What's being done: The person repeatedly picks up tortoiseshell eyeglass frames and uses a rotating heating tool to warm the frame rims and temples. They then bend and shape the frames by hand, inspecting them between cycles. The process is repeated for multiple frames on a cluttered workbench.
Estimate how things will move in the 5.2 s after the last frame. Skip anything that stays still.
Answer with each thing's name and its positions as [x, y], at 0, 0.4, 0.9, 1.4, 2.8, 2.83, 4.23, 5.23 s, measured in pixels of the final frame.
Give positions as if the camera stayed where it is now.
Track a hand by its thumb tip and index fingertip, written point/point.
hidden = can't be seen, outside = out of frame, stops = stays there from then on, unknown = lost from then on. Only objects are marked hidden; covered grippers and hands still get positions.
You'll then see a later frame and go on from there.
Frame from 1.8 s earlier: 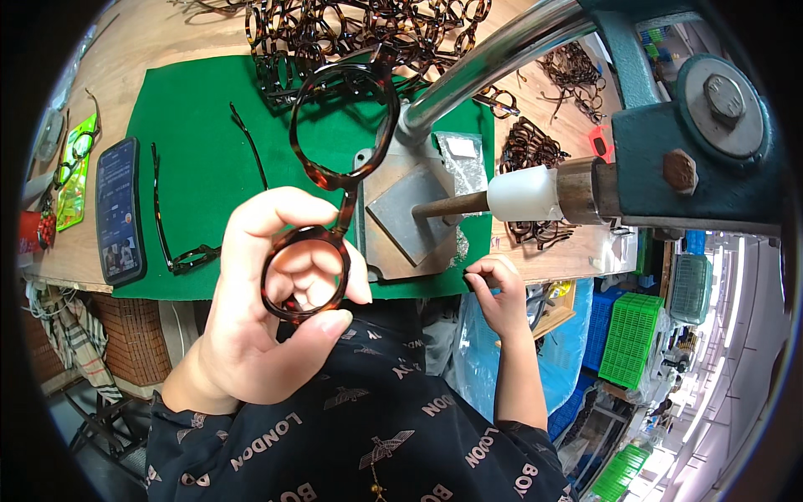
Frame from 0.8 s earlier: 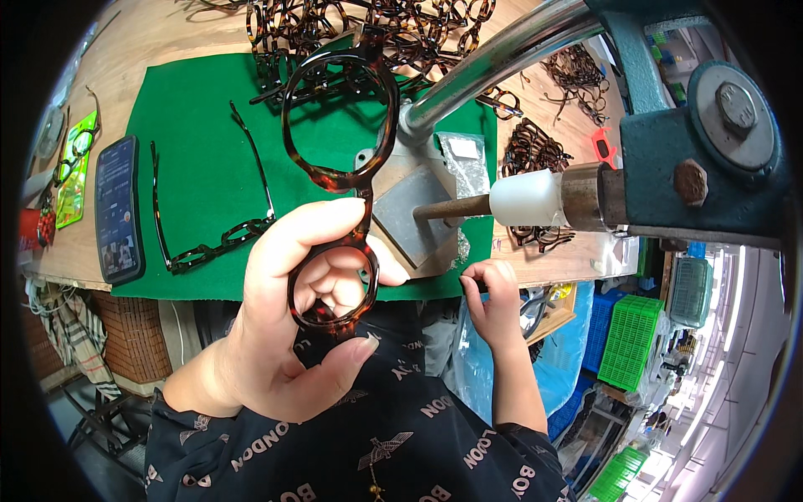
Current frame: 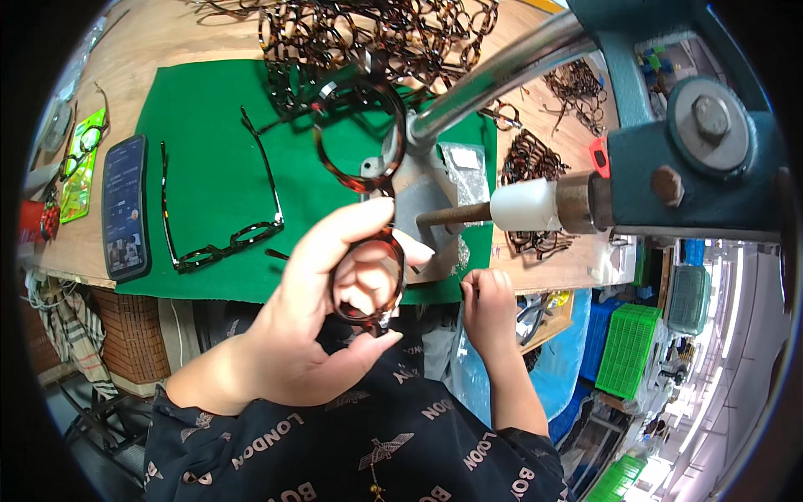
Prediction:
round tortoiseshell eyeglass frame: [384, 208] [417, 217] [419, 214] [429, 208] [386, 137] [380, 146] [406, 352] [412, 357]
left hand: [387, 334]/[377, 193] [415, 342]/[422, 213] [415, 334]/[424, 208] [430, 341]/[433, 204] [397, 290]/[367, 119] [390, 287]/[360, 127] [451, 369]/[438, 366] [447, 378]/[436, 377]
right hand: [468, 287]/[473, 287] [423, 327]/[436, 321] [420, 321]/[430, 312] [437, 321]/[452, 302] [474, 284]/[479, 277] [472, 285]/[478, 278] [455, 300]/[461, 295] [445, 313]/[455, 302]

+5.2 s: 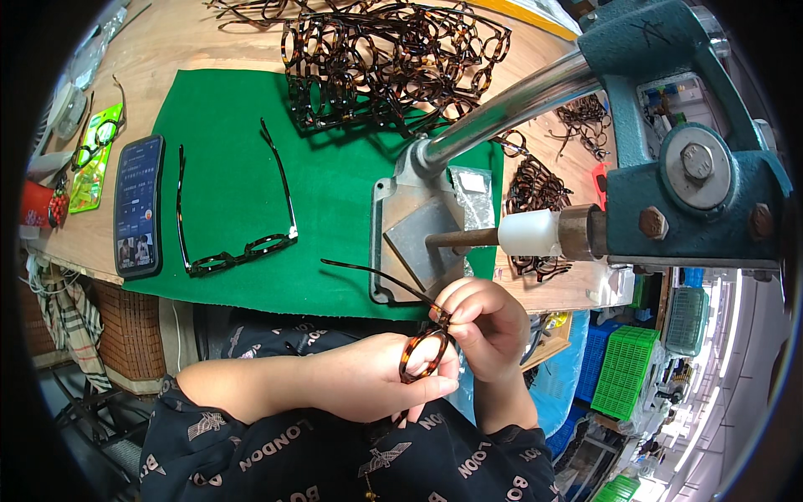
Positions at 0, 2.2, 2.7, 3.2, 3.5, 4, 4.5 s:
round tortoiseshell eyeglass frame: [417, 369] [528, 302] [273, 277] [258, 257] [248, 244] [233, 221] [233, 221]
round tortoiseshell eyeglass frame: hidden hidden hidden hidden [419, 71] [286, 8] [275, 131]
left hand: [449, 390]/[438, 389] [571, 275]/[558, 326] [314, 297]/[284, 296] [421, 24]/[448, 9] [411, 73]/[404, 66] outside [327, 307]/[240, 108]

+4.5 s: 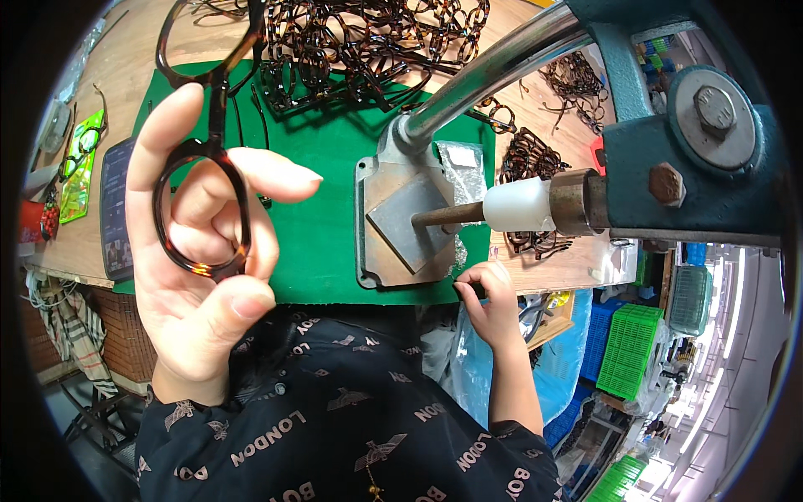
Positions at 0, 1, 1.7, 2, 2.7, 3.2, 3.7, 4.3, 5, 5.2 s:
round tortoiseshell eyeglass frame: [217, 110] [295, 133] [423, 199] [430, 211] [422, 212] [421, 210] [420, 210] [421, 208] [396, 192] [400, 194]
left hand: [270, 297]/[194, 95] [340, 324]/[255, 109] [401, 326]/[415, 191] [418, 323]/[444, 229] [417, 328]/[432, 212] [420, 329]/[428, 207] [415, 327]/[428, 205] [420, 329]/[429, 203] [416, 319]/[400, 182] [416, 322]/[402, 185]
right hand: [461, 284]/[467, 281] [462, 286]/[468, 281] [458, 312]/[465, 309] [422, 321]/[434, 315] [424, 317]/[434, 313] [427, 315]/[435, 308] [424, 315]/[433, 308] [429, 314]/[435, 306] [422, 318]/[435, 309] [423, 320]/[437, 309]

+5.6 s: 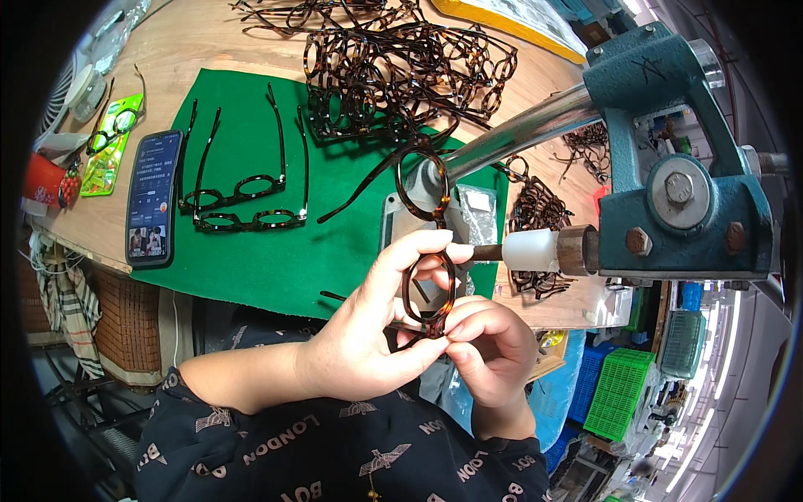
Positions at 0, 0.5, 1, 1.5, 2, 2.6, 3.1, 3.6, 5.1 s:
round tortoiseshell eyeglass frame: [438, 233] [444, 235] [444, 236] [446, 237] [453, 241] [491, 212] [531, 177] [527, 174] [410, 376]
metal press lever handle: hidden hidden hidden hidden hidden [775, 289] [765, 288] [756, 287] hidden
left hand: [435, 345]/[439, 232] [440, 348]/[447, 233] [437, 344]/[450, 237] [438, 346]/[450, 237] [443, 349]/[458, 242] [490, 333]/[499, 204] [542, 290]/[535, 163] [530, 295]/[534, 159] [435, 396]/[438, 391]
right hand: [441, 345]/[454, 334] [446, 350]/[459, 334] [437, 345]/[452, 341] [444, 337]/[453, 336] [448, 340]/[455, 331] [515, 336]/[513, 318] unknown

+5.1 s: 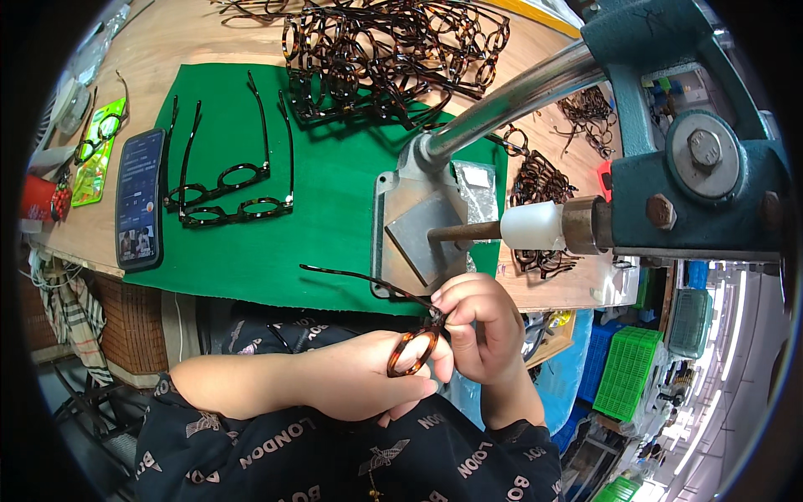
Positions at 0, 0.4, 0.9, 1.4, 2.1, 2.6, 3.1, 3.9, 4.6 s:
round tortoiseshell eyeglass frame: [406, 366] [405, 364] [409, 365] [498, 292] [533, 297] [551, 319] [495, 284] hidden hidden
left hand: [434, 387]/[437, 381] [434, 386]/[438, 381] [446, 389]/[453, 385] [558, 287]/[547, 328] [581, 274]/[574, 330] [579, 279]/[591, 317] [540, 289]/[514, 330] [373, 32]/[396, 6] outside
right hand: [444, 320]/[451, 315] [441, 320]/[450, 316] [447, 320]/[453, 301] [528, 302]/[535, 296] [594, 280]/[590, 280] unknown

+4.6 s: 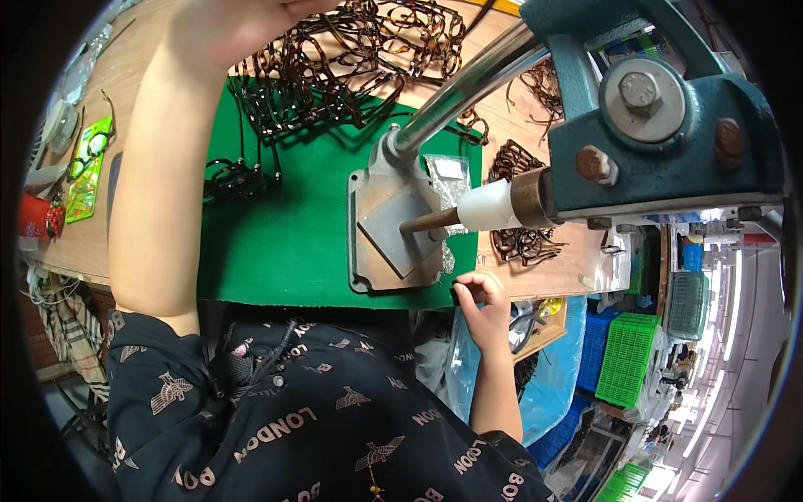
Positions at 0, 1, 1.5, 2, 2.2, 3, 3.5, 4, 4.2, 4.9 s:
round tortoiseshell eyeglass frame: hidden [257, 110] [242, 112] [377, 187] [388, 197] [389, 196] [389, 194] [397, 199] [412, 212] [410, 213]
left hand: outside [233, 251]/[217, 103] [228, 297]/[194, 106] [387, 330]/[362, 168] [393, 334]/[375, 177] [399, 332]/[380, 178] [398, 330]/[383, 179] [393, 328]/[388, 188] [401, 325]/[412, 207] [404, 320]/[413, 206]
right hand: [458, 286]/[463, 282] [448, 290]/[453, 284] [447, 290]/[453, 285] [451, 289]/[455, 286] [460, 282]/[465, 278] [453, 292]/[457, 288] [455, 293]/[458, 288] [452, 292]/[455, 289] [433, 304]/[439, 301] [412, 304]/[418, 297]

